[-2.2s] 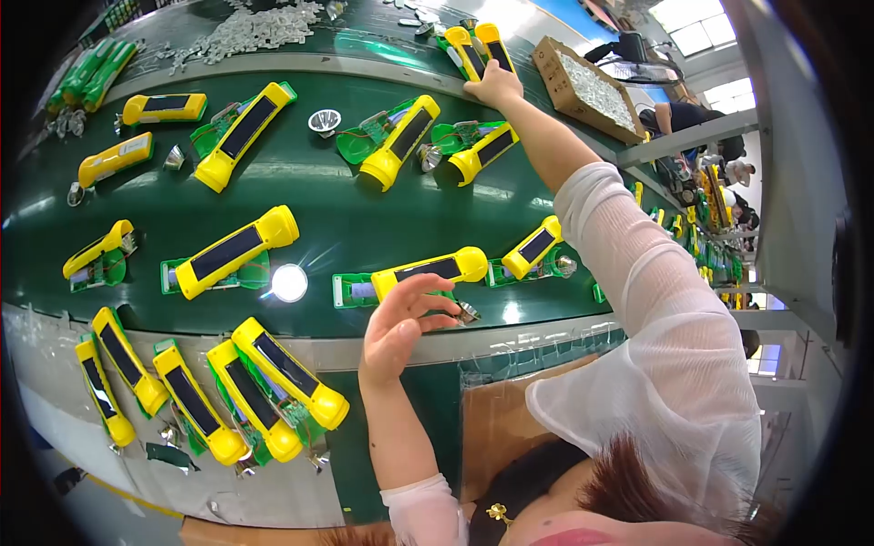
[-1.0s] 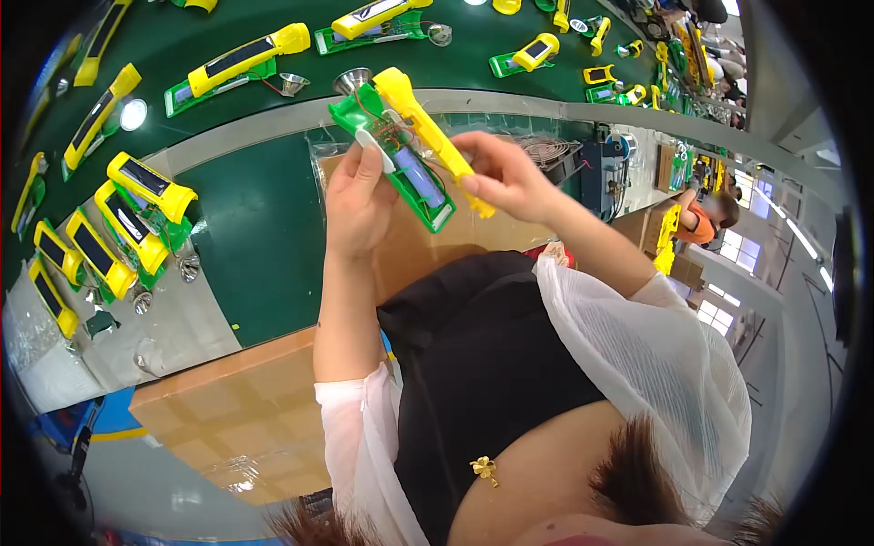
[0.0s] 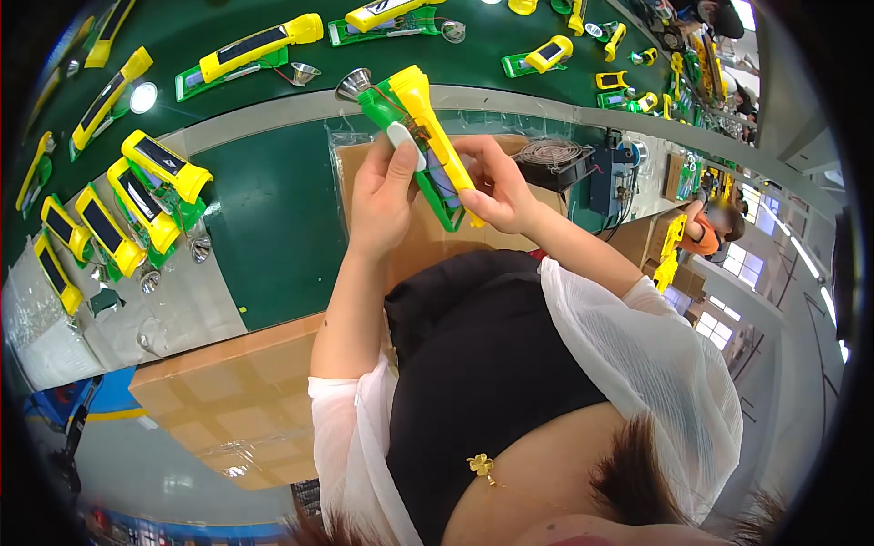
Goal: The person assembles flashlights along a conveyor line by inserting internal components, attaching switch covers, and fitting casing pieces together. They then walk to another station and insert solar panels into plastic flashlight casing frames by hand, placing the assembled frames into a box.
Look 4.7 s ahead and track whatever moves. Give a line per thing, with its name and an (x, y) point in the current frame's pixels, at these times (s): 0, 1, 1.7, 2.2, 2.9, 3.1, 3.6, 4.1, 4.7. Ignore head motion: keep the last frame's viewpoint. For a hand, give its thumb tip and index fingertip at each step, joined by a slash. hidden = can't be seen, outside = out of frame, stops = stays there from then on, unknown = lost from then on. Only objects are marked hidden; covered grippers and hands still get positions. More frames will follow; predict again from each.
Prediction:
yellow and green solar flashlight: (426, 147) (415, 145) (421, 144) (430, 146) (426, 145) (424, 145) (422, 147) (422, 147) (402, 140)
left hand: (401, 144)/(419, 121) (427, 179)/(405, 112) (412, 170)/(400, 107) (434, 171)/(417, 116) (446, 168)/(416, 116) (444, 172)/(417, 116) (420, 185)/(398, 113) (420, 186)/(401, 114) (429, 165)/(398, 108)
right hand: (459, 194)/(451, 149) (441, 201)/(440, 143) (443, 197)/(451, 117) (481, 203)/(461, 122) (447, 203)/(458, 118) (449, 200)/(461, 117) (441, 206)/(451, 126) (440, 207)/(451, 128) (432, 209)/(431, 165)

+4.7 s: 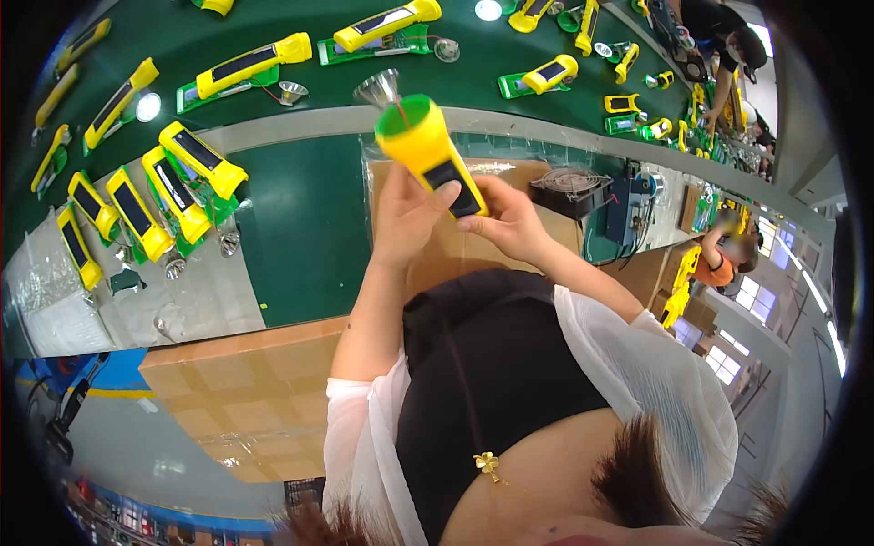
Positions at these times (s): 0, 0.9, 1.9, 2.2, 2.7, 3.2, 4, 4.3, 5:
yellow and green solar flashlight: (433, 161) (261, 35) (235, 23) stops
yellow and green solar flashlight: hidden hidden outside (349, 52) (404, 242) (391, 262) (379, 186) (378, 187) (378, 198)
white oval switch cover: hidden hidden (357, 78) (330, 63) hidden hidden (358, 170) (361, 172) (373, 180)
left hand: (457, 188)/(433, 132) (269, 46)/(223, 37) (364, 70)/(359, 57) (337, 74)/(333, 48) (381, 230)/(405, 194) (362, 231)/(392, 202) (364, 183)/(382, 157) (370, 185)/(380, 154) (380, 196)/(382, 162)
right hand: (457, 228)/(458, 187) (310, 66)/(300, 15) outside (400, 102)/(404, 63) (368, 128)/(356, 100) (329, 122)/(335, 92) (424, 192)/(414, 145) (423, 197)/(412, 149) (410, 211)/(406, 147)

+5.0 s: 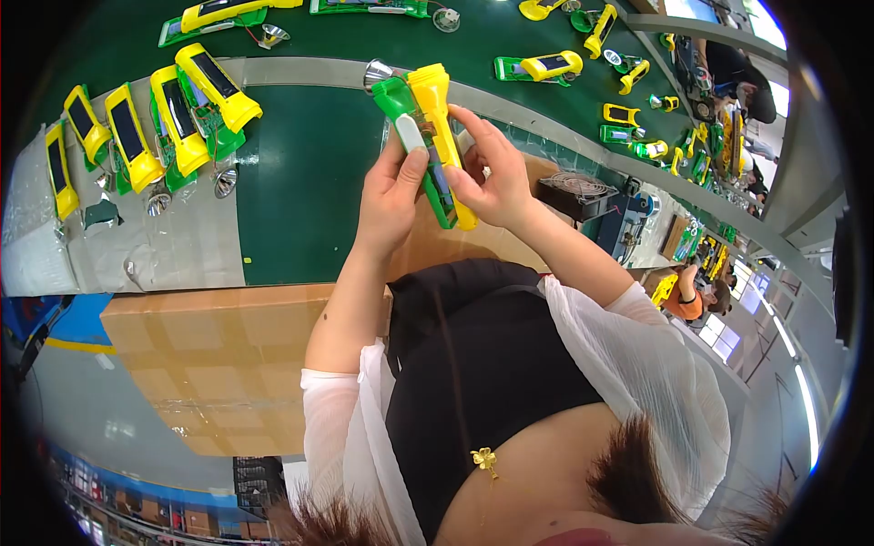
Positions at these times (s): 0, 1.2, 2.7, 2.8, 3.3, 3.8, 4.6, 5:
yellow and green solar flashlight: (432, 146) (370, 70) hidden hidden hidden hidden hidden hidden
white oval switch cover: (410, 135) (372, 61) hidden hidden hidden hidden hidden hidden
left hand: (417, 152)/(421, 120) (351, 82)/(355, 49) (520, 256)/(524, 239) (543, 306)/(552, 301) (494, 377)/(491, 374) (552, 402)/(549, 401) (614, 363)/(612, 362) (619, 355)/(618, 354)
right hand: (444, 175)/(454, 109) (416, 122)/(405, 68) (531, 391)/(529, 386) (498, 407)/(496, 403) (469, 423)/(467, 422) (460, 450)/(457, 451) (559, 403)/(557, 402) (604, 379)/(603, 378)

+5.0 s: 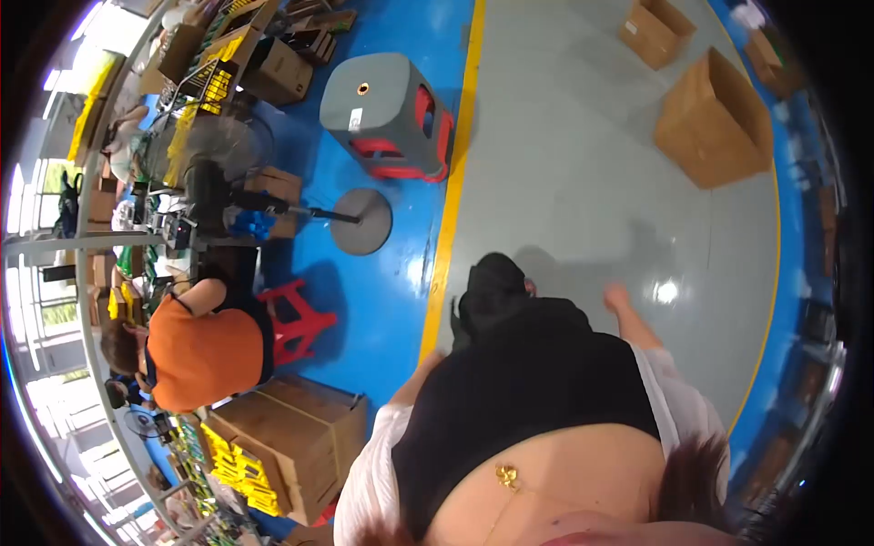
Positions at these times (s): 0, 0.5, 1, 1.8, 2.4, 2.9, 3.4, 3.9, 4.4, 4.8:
yellow plastic casing frame: hidden hidden hidden hidden (203, 119) (209, 54) (213, 52) (226, 43) stops
black rectangular solar panel: hidden hidden hidden (245, 22) (228, 38) (216, 51) (220, 44) (226, 38) stops
left hand: (448, 345)/(445, 347) (408, 47)/(411, 48) (329, 19)/(328, 21) (221, 38)/(218, 41) (197, 105)/(195, 110) (195, 54)/(200, 52) (202, 45)/(207, 44) (211, 42)/(213, 45) stops
right hand: (607, 294)/(607, 290) (559, 78)/(562, 81) outside (233, 19)/(238, 19) (211, 37)/(214, 40) (202, 47)/(206, 47) (207, 37)/(210, 37) (214, 27)/(220, 26) stops

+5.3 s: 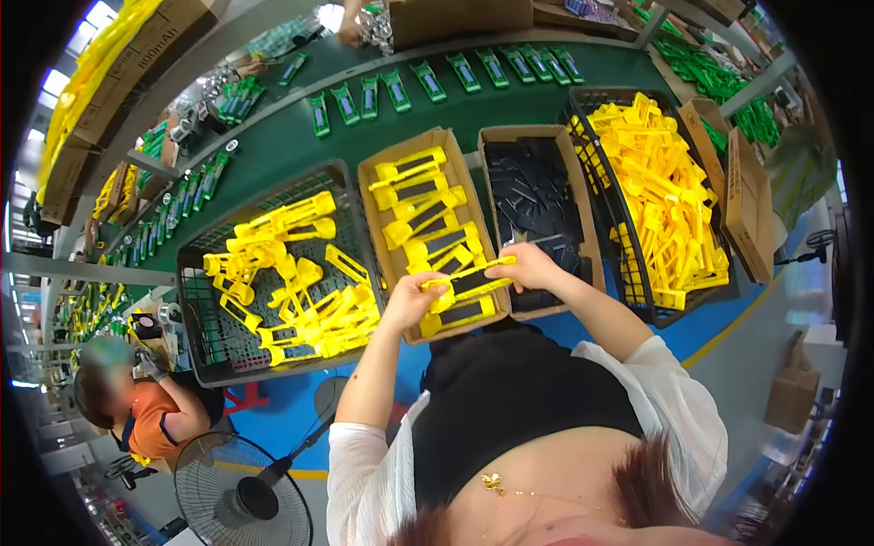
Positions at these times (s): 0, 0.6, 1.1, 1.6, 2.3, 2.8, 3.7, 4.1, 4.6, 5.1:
yellow plastic casing frame: (467, 283) (468, 284) (487, 277) (471, 255) (441, 273) (441, 273) hidden hidden hidden hidden
black rectangular solar panel: (474, 281) (472, 284) (493, 276) (477, 256) (445, 270) (445, 270) hidden hidden hidden hidden
yellow plastic casing frame: hidden hidden hidden hidden hidden (325, 260) (461, 222) (477, 232) (468, 232) (398, 235)
black rectangular solar panel: hidden hidden hidden hidden hidden hidden (494, 248) (468, 258) (470, 260) (464, 256)
left hand: (447, 290)/(447, 281) (481, 296)/(455, 298) (502, 276)/(485, 277) (482, 253)/(466, 258) (337, 238)/(336, 222) (334, 263)/(337, 242) (460, 256)/(478, 250) (461, 270)/(461, 259) (438, 279)/(442, 261) (409, 257)/(401, 251)
right hand: (487, 276)/(501, 275) (481, 286)/(493, 271) (501, 294)/(500, 255) (491, 276)/(486, 233) (525, 198)/(528, 196) (532, 201)/(542, 202) (496, 255)/(494, 239) (490, 265)/(489, 272) (478, 268)/(480, 276) (479, 263)/(481, 272)

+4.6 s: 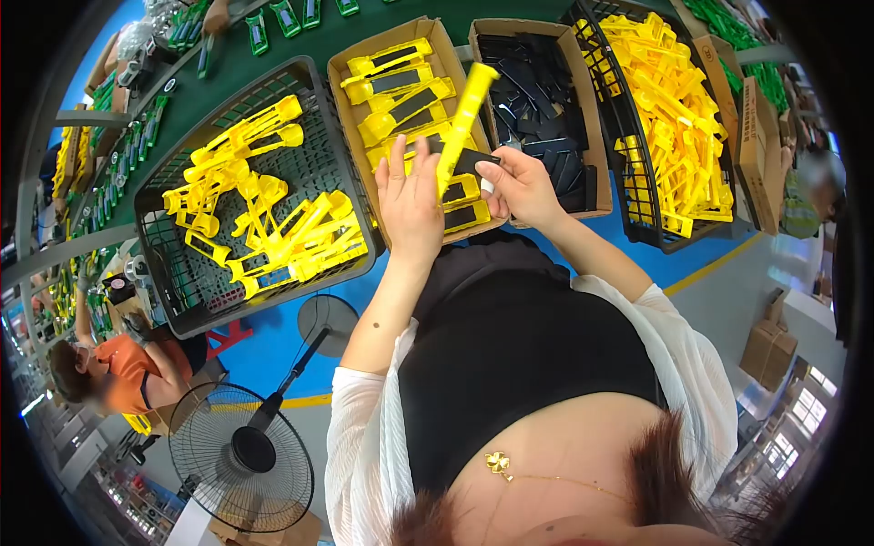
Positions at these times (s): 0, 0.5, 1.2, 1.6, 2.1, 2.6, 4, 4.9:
yellow plastic casing frame: (463, 126) (377, 130) (378, 117) (391, 118) (441, 184) (444, 184) (432, 175) hidden
black rectangular solar panel: (464, 158) (457, 153) (449, 152) (457, 143) (462, 179) (456, 180) (436, 172) hidden
yellow plastic casing frame: hidden hidden hidden hidden hidden hidden (249, 199) (416, 151)
black rectangular solar panel: hidden hidden hidden hidden hidden hidden (549, 112) (471, 169)
left hand: (431, 178)/(436, 155) (394, 151)/(383, 145) (403, 138)/(383, 135) (409, 150)/(398, 137) (418, 189)/(423, 187) (418, 190)/(421, 184) (243, 179)/(232, 192) (393, 168)/(400, 161)
right hand: (482, 165)/(482, 174) (484, 158)/(486, 169) (468, 160)/(465, 164) (481, 152)/(481, 163) (485, 172)/(505, 183) (476, 167)/(502, 150) (550, 115)/(558, 115) (489, 160)/(492, 165)

